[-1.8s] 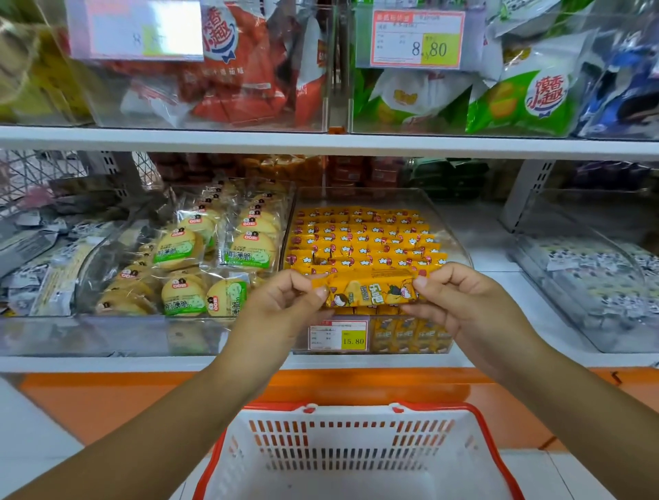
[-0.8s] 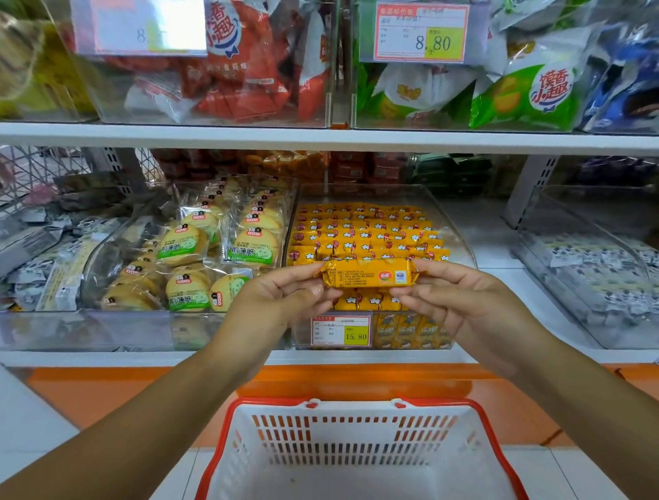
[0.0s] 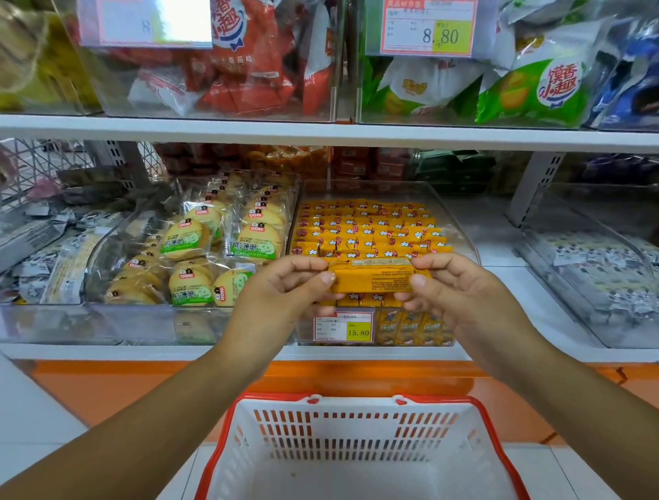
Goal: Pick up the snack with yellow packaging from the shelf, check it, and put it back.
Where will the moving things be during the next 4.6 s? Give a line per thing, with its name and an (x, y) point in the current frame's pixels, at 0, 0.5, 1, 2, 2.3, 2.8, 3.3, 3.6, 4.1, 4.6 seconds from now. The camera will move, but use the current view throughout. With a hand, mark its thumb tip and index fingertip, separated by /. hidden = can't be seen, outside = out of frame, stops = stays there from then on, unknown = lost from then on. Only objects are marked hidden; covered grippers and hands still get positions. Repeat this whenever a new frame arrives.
yellow snack pack: hidden hidden hidden hidden hidden (320, 227) (381, 283) (378, 289) (377, 288) (375, 281)
left hand: (328, 276)/(329, 264) (327, 287)/(329, 262) (337, 293)/(332, 295) (295, 258)/(289, 234) (295, 257)/(288, 234) (308, 256)/(294, 212) (359, 301)/(345, 271) (327, 294)/(341, 268) (327, 277)/(342, 298) (323, 273)/(331, 270)
right hand: (416, 280)/(407, 264) (413, 292)/(402, 261) (406, 271)/(402, 255) (326, 253)/(330, 256) (306, 252)/(308, 247) (344, 212)/(342, 216) (423, 280)/(421, 269) (424, 288)/(408, 277) (427, 288)/(425, 293) (426, 284)/(415, 276)

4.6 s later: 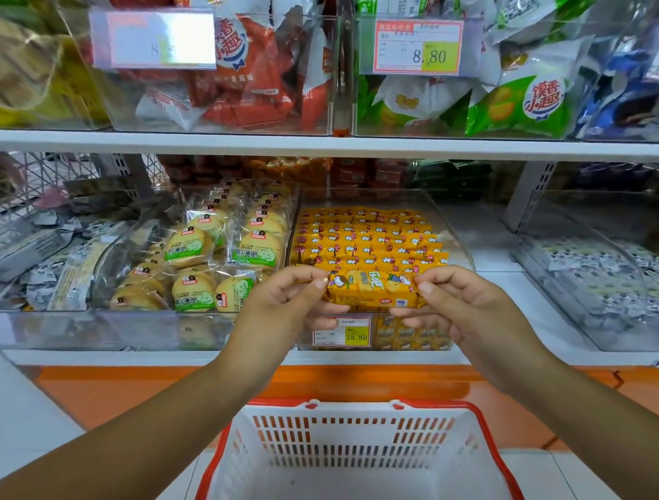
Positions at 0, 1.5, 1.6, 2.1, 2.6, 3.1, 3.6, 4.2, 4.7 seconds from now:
yellow snack pack: (372, 287) (372, 290) (373, 291) (371, 283) (359, 244) hidden hidden hidden hidden
yellow snack pack: hidden hidden hidden hidden hidden hidden (308, 241) (355, 259) (372, 290)
left hand: (321, 279)/(329, 276) (323, 283)/(331, 273) (328, 292)/(331, 274) (325, 297)/(328, 275) (292, 273)/(286, 247) (291, 272)/(282, 253) (294, 251)/(285, 233) (323, 277)/(330, 253) (323, 294)/(333, 272)
right hand: (420, 289)/(411, 281) (419, 287)/(405, 279) (415, 296)/(405, 277) (413, 295)/(407, 265) (383, 232)/(385, 227) (310, 254)/(307, 256) (305, 229)/(306, 233) (395, 248)/(392, 245) (415, 291)/(404, 279)

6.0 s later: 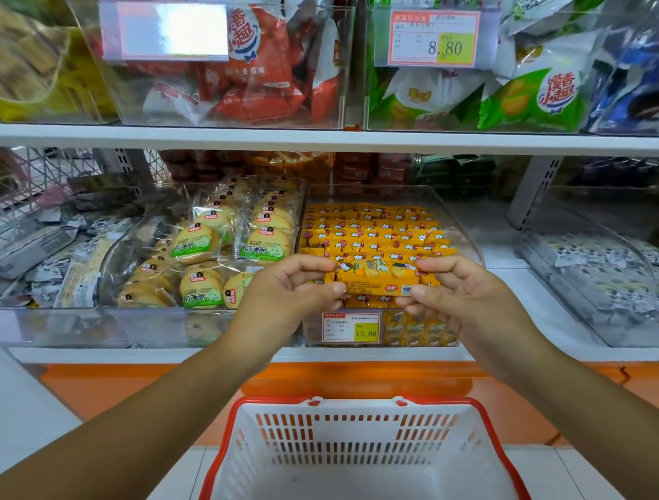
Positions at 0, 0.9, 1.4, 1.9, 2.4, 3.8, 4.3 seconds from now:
yellow snack pack: (377, 275) (374, 279) (373, 279) (377, 277) (338, 215) hidden hidden
yellow snack pack: hidden hidden hidden hidden hidden (333, 242) (364, 221)
left hand: (339, 287)/(336, 266) (325, 275)/(322, 285) (333, 284)/(333, 262) (326, 265)/(332, 290) (307, 259)/(292, 236) (350, 272)/(332, 243) (352, 261)/(328, 231)
right hand: (416, 291)/(410, 263) (419, 283)/(424, 287) (412, 290)/(408, 268) (411, 277)/(407, 268) (350, 214)/(354, 203) (331, 233)/(329, 235) (394, 199)/(385, 197)

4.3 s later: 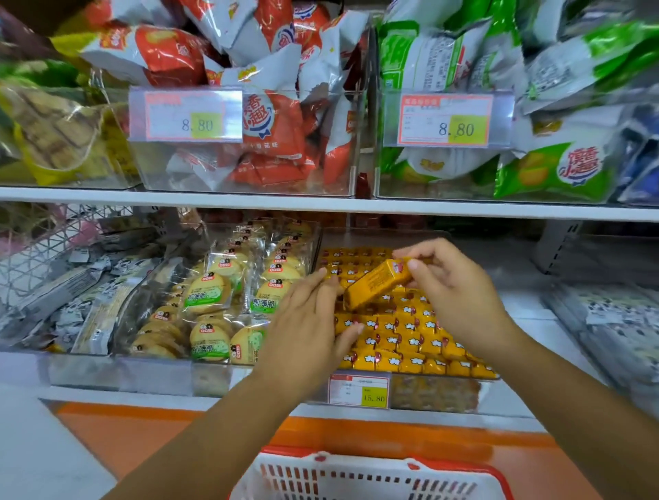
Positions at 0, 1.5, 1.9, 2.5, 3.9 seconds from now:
yellow snack pack: (376, 282) (385, 332) (382, 335) (386, 333) (393, 335)
left hand: (362, 322)/(340, 286) (339, 323)/(335, 311) (345, 344)/(342, 321) (337, 339)/(340, 328) (343, 326)/(355, 329)
right hand: (407, 261)/(398, 260) (430, 336)/(440, 325) (421, 355)/(417, 330) (431, 341)/(418, 325) (424, 333)/(427, 327)

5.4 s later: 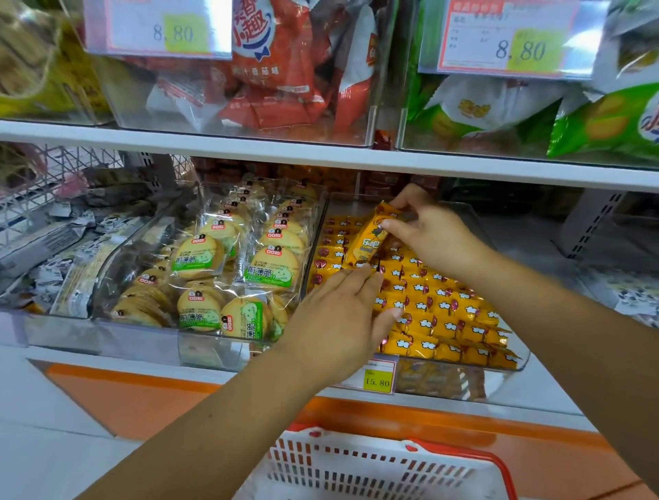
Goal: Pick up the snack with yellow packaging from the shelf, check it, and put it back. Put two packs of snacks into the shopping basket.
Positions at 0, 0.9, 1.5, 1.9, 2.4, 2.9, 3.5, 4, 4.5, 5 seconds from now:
yellow snack pack: (370, 237) (361, 267) hidden hidden hidden hidden hidden hidden hidden hidden
pair of yellow snack packs: hidden hidden hidden (381, 257) (376, 266) (435, 311) (417, 494) outside outside outside
left hand: (395, 307)/(380, 265) (401, 307)/(389, 270) (396, 298)/(362, 260) (398, 293)/(355, 241) (395, 294)/(358, 249) (409, 310)/(404, 268) (388, 420)/(401, 368) outside/(339, 479) outside (382, 380)/(392, 350)
right hand: (381, 217)/(390, 208) (355, 257)/(350, 261) (370, 262)/(375, 264) (378, 252)/(377, 252) (379, 254)/(378, 260) (439, 286)/(437, 284) (434, 421)/(440, 426) outside outside (429, 402)/(427, 408)

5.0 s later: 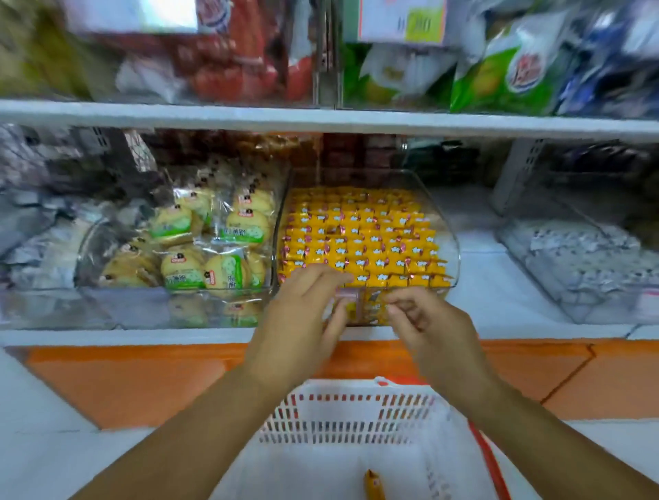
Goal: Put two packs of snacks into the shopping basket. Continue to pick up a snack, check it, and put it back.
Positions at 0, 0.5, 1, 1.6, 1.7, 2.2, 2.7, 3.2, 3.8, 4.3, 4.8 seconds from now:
yellow snack pack: hidden hidden (353, 203) (360, 254) (365, 245) (363, 246) (355, 237) (350, 239) stops
left hand: (344, 297)/(351, 274) (351, 237)/(339, 215) (343, 216)/(343, 187) (355, 266)/(342, 235) (338, 255)/(331, 234) (324, 258)/(329, 238) (312, 237)/(304, 228) (308, 247)/(312, 236) (308, 239)/(305, 250) (311, 236)/(319, 234) (311, 245)/(319, 234)
right hand: (384, 311)/(380, 308) (346, 223)/(347, 212) (371, 197)/(371, 194) (397, 248)/(403, 242) (403, 242)/(406, 238) (403, 245)/(395, 234) (396, 235)/(404, 228) (389, 247)/(383, 234) (393, 242)/(391, 246) (393, 239)/(386, 237) (395, 244)/(384, 231)

